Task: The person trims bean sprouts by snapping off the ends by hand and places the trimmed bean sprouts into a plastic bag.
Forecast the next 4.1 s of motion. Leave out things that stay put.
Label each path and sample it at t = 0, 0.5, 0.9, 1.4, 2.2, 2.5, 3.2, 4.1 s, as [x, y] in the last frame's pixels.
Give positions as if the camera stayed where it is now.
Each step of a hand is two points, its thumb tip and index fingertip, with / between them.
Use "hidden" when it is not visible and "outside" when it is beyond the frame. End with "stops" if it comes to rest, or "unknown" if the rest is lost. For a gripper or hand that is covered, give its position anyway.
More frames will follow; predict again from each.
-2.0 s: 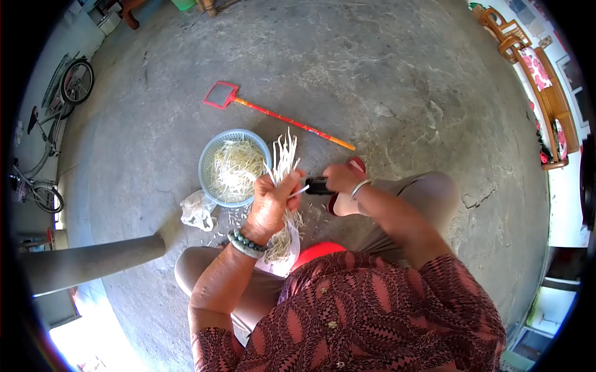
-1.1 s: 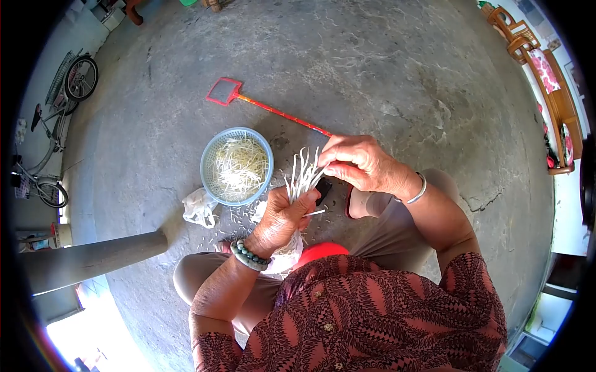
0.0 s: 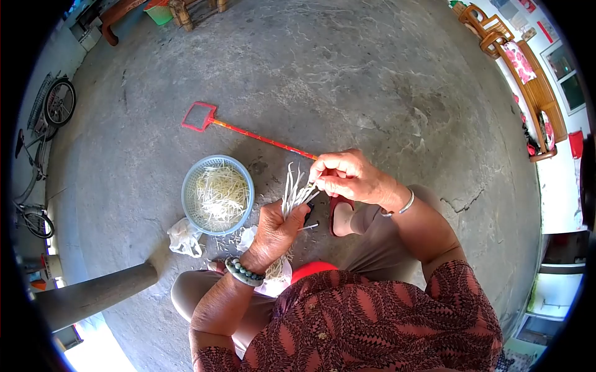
bunch of bean sprouts: [293, 199] [291, 196] [281, 197] [288, 201] [279, 201] [283, 202] [292, 205] [297, 212]
left hand: [303, 206]/[308, 216] [303, 201]/[309, 211] [295, 204]/[303, 212] [300, 208]/[308, 217] [293, 204]/[300, 202] [296, 209]/[304, 206] [302, 211]/[311, 214] [310, 216]/[317, 220]
right hand: [320, 184]/[318, 180] [323, 181]/[325, 178] [317, 180]/[318, 180] [312, 181]/[309, 184] [329, 165]/[324, 171] [327, 155]/[324, 164] [315, 195]/[315, 193] [321, 171]/[322, 169]

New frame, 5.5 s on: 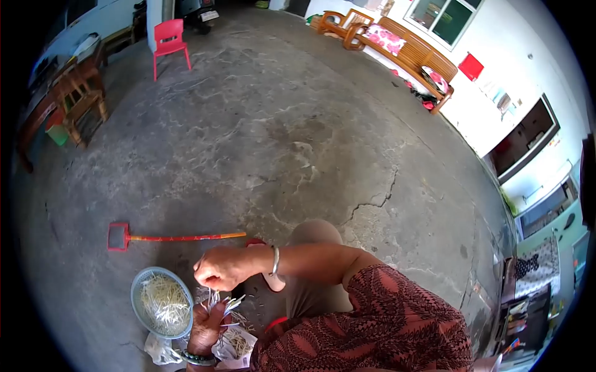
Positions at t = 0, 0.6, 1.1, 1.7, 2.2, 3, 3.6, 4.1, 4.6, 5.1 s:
bunch of bean sprouts: [212, 305] [216, 300] [204, 302] [203, 301] [201, 299] [201, 302] [172, 323] [146, 323] [148, 314] [191, 348]
left hand: [222, 304]/[228, 307] [223, 303]/[229, 309] [210, 300]/[220, 305] [213, 301]/[220, 308] [213, 300]/[220, 311] [208, 303]/[214, 312] [178, 319]/[187, 319] [145, 318]/[153, 320] [148, 305]/[156, 307] [196, 350]/[209, 348]
right hand: [212, 285]/[215, 282] [202, 268]/[205, 269] [190, 273]/[185, 268] [199, 285]/[200, 286] [195, 281]/[186, 279] [207, 232]/[194, 215] [304, 260]/[302, 261] [287, 276]/[288, 277] [289, 283]/[290, 283] [304, 247]/[298, 246]

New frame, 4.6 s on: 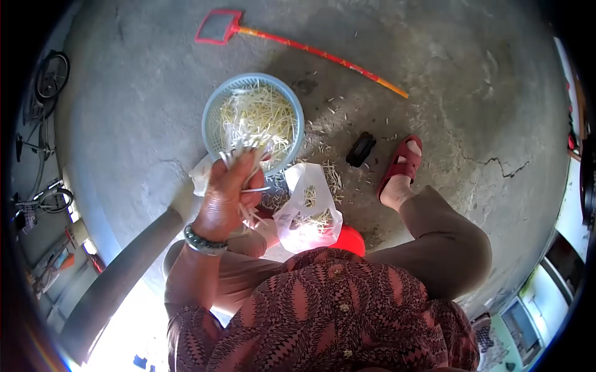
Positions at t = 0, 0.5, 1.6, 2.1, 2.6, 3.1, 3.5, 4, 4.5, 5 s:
bunch of bean sprouts: [242, 172] [357, 325] [384, 285] [369, 281] [361, 279] [357, 273] [362, 284] [350, 256] [359, 260] [340, 226]
left hand: [250, 155]/[265, 163] [369, 334]/[379, 319] [389, 284]/[389, 278] [377, 284]/[375, 280] [370, 271]/[365, 274] [369, 276]/[394, 263] [365, 256]/[408, 258] [327, 229]/[395, 238] [338, 226]/[411, 240] [304, 183]/[381, 187]
right hand: [425, 192]/[422, 190] [492, 191]/[485, 182] [412, 293]/[423, 289] [399, 288]/[400, 293] [426, 281]/[426, 295] [454, 228]/[445, 199] [433, 282]/[404, 226] [437, 297]/[444, 315] [411, 292]/[417, 298] [432, 294]/[411, 275]

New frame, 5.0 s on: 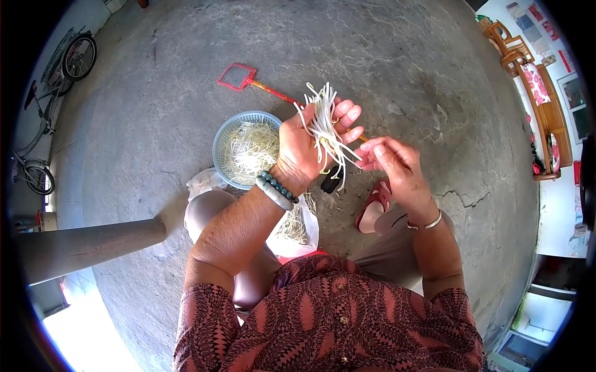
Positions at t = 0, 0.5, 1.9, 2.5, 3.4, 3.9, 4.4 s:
bunch of bean sprouts: [324, 127] [324, 127] [334, 136] [331, 152] [314, 148] [293, 106] [237, 138]
left hand: [310, 104]/[338, 98] [310, 105]/[336, 100] [339, 125]/[352, 117] [346, 151]/[348, 148] [324, 147]/[327, 142] [297, 100]/[302, 101] [237, 128]/[242, 126]
right hand: [377, 144]/[365, 148] [356, 166]/[354, 162] [359, 161]/[360, 159] [357, 153]/[357, 148] [352, 192]/[351, 193] [352, 205]/[354, 208] [348, 212]/[351, 209]

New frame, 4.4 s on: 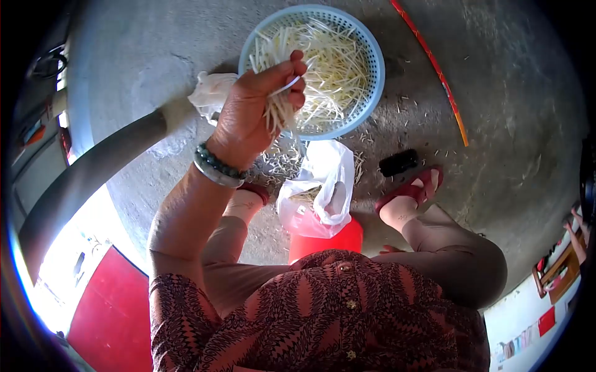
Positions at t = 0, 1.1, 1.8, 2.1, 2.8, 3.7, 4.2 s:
bunch of bean sprouts: [277, 84] [128, 244] [146, 255] [165, 296] [180, 311] [195, 296] [179, 291]
large translucent plastic bag with sprouts: [317, 191] [317, 191] [317, 191] [317, 191] [324, 199] [303, 225] [303, 225]
red plastic stool: [326, 242] [307, 243] [354, 243] [346, 252] [344, 257] stops
left hand: [284, 63]/[300, 56] [125, 248]/[132, 210] [141, 259]/[147, 231] [159, 297]/[158, 276] [181, 317]/[178, 313] [185, 296]/[184, 289] [172, 289]/[168, 277]
right hand: [389, 218]/[393, 211] [286, 253]/[282, 250] [337, 267]/[333, 263] [311, 255]/[307, 251] [302, 227]/[300, 226] [295, 288]/[277, 265] [330, 184]/[329, 172]

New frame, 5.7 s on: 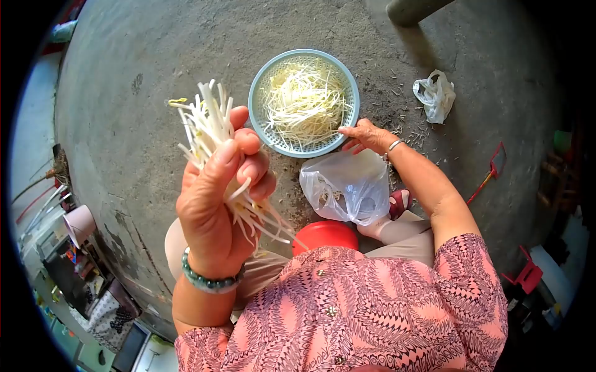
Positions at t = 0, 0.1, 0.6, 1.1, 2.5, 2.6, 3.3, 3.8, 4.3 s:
bunch of bean sprouts: [223, 158] [214, 192] [246, 214] [267, 197] [346, 251] [352, 264] [378, 253] [370, 248] [370, 249]
small black phone-like device: [403, 166] [403, 166] [403, 166] [404, 172] [452, 200] stops
left hand: [219, 148]/[243, 106] [210, 187]/[227, 138] [242, 208]/[257, 169] [270, 186]/[283, 154] [364, 252]/[376, 230] [372, 266]/[384, 245] [389, 263]/[393, 259] [384, 255]/[387, 249] [384, 259]/[385, 255]
right hand: [341, 132]/[339, 134] [347, 150]/[349, 143] [396, 149]/[396, 146] [409, 171]/[406, 166] [427, 188]/[426, 171] [427, 232]/[414, 213] [408, 251]/[412, 241] [393, 243]/[396, 237] [384, 246]/[388, 243]

